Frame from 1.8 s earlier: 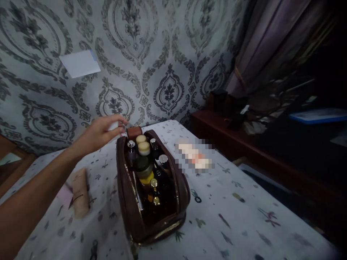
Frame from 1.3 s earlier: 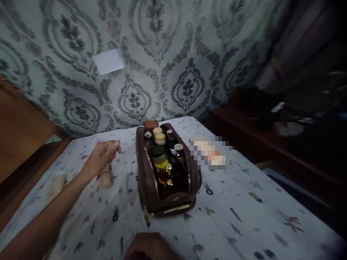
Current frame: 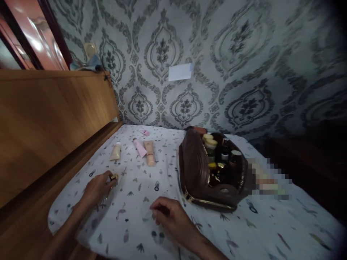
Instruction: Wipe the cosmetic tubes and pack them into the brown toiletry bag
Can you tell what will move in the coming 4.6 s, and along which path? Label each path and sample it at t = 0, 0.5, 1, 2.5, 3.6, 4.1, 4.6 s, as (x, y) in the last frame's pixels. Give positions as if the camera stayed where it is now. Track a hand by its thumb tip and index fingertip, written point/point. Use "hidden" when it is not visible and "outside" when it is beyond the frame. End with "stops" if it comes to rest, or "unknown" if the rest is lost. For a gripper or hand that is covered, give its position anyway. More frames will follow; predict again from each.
gold pointed hair clip: (113, 178) (137, 185) (152, 198) (144, 174) (159, 185) (160, 194) (157, 191)
left hand: (115, 179)/(113, 179) (137, 183)/(137, 181) (151, 199)/(151, 195) (140, 176)/(139, 169) (156, 184)/(155, 178) (160, 184)/(158, 192) (157, 182)/(155, 191)
right hand: (154, 212)/(151, 214) (156, 207)/(150, 197) (155, 214)/(154, 208) (160, 203)/(161, 206) (169, 194)/(163, 196) (164, 200)/(161, 202) (163, 200)/(159, 198)

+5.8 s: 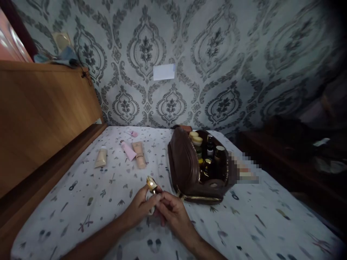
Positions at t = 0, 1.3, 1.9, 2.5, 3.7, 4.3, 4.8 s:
gold pointed hair clip: (152, 186) (147, 182) (160, 156) (215, 149) hidden hidden hidden
white wipe: (150, 203) (140, 192) (150, 158) (207, 150) (221, 157) stops
left hand: (160, 193)/(161, 191) (146, 179)/(145, 176) (164, 155)/(160, 150) (218, 150)/(216, 147) (223, 157)/(218, 157) (226, 157)/(217, 158) (228, 156)/(218, 158)
right hand: (154, 199)/(155, 207) (162, 196)/(162, 201) (164, 197)/(164, 202) (163, 199)/(162, 206) (163, 199)/(158, 206) (163, 199)/(160, 207) (163, 200)/(161, 206)

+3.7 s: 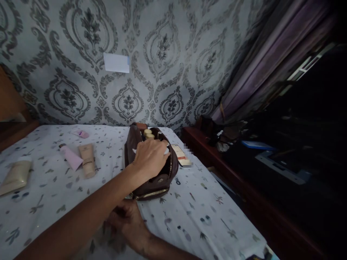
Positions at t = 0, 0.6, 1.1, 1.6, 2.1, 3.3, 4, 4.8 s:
cream tube with white cap: (16, 177) (16, 177) (16, 177) (16, 177) (16, 177) (16, 177) (16, 177) (28, 171)
left hand: (166, 151)/(163, 151) (168, 151)/(163, 152) (170, 150)/(163, 152) (169, 147)/(165, 150) (167, 153)/(165, 155) (84, 170)/(86, 177) (49, 178)/(53, 178) (19, 185)/(18, 176)
right hand: (103, 214)/(102, 220) (104, 214)/(105, 220) (103, 216)/(107, 219) (105, 216)/(108, 219) (102, 217)/(108, 220) (97, 217)/(104, 224) (61, 225)/(73, 228) (64, 227)/(76, 231)

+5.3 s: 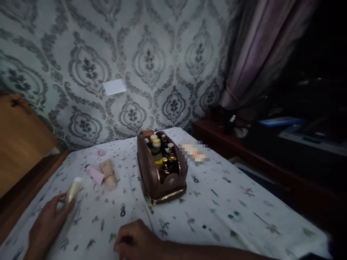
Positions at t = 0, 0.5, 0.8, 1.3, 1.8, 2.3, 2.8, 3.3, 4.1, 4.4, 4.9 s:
white wipe: hidden hidden hidden hidden hidden (105, 217) (120, 206) (115, 205) (107, 204) (104, 203) (93, 211)
large peach cosmetic tube: (108, 175) (108, 175) (108, 175) (109, 174) (115, 194) (125, 230) (124, 242) (131, 230) (123, 206) (124, 206) (119, 224)
cream tube with white cap: (73, 191) (72, 191) (81, 182) (71, 194) stops
left hand: (70, 197)/(67, 196) (75, 191)/(65, 193) (93, 174)/(87, 173) (114, 171)/(104, 173) unknown
right hand: (114, 250)/(119, 253) outside (123, 259)/outside (125, 256)/outside (135, 215)/(124, 207) (136, 205)/(124, 215) (126, 219)/(117, 241) (128, 211)/(121, 247) (116, 218)/(123, 190) (117, 216)/(123, 190) (107, 238)/(111, 211)

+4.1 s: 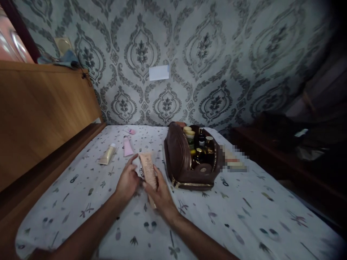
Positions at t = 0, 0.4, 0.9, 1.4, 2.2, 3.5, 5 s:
white wipe: (139, 169) (138, 167) (129, 169) (126, 171) (131, 171) (132, 174) (129, 171)
large peach cosmetic tube: (149, 177) (150, 177) (144, 188) (142, 193) (142, 179) (144, 175) (138, 178)
left hand: (139, 165)/(139, 155) (145, 167)/(141, 161) (133, 156)/(133, 159) (131, 155)/(131, 161) (131, 155)/(134, 158) (132, 155)/(137, 159) (127, 154)/(135, 157)
right hand: (146, 181)/(152, 164) (148, 181)/(153, 164) (139, 191)/(141, 175) (142, 184)/(136, 184) (144, 192)/(145, 170) (144, 190)/(149, 170) (144, 184)/(141, 187)

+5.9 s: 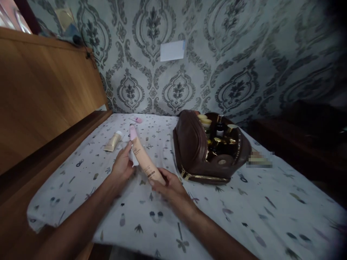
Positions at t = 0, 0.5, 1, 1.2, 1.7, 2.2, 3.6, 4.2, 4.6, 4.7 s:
white wipe: (134, 157) (143, 157) (155, 156) (135, 145) (158, 161) (145, 150) (137, 152) (136, 151) (151, 169) (153, 173)
large peach cosmetic tube: (147, 163) (150, 155) (149, 159) (144, 172) (158, 155) (152, 159) (151, 164) (147, 166) (139, 160) (137, 158)
left hand: (134, 140)/(135, 143) (149, 151)/(147, 142) (152, 162)/(159, 148) (137, 146)/(140, 137) (157, 166)/(163, 152) (143, 152)/(148, 142) (134, 155)/(138, 150) (134, 153)/(138, 150) (147, 171)/(154, 167) (148, 176)/(156, 169)
right hand: (149, 179)/(148, 171) (156, 172)/(153, 164) (156, 171)/(153, 164) (150, 178)/(148, 170) (167, 163)/(163, 164) (159, 172)/(156, 158) (158, 173)/(157, 162) (160, 179)/(153, 162) (158, 182)/(154, 171) (158, 182)/(155, 175)

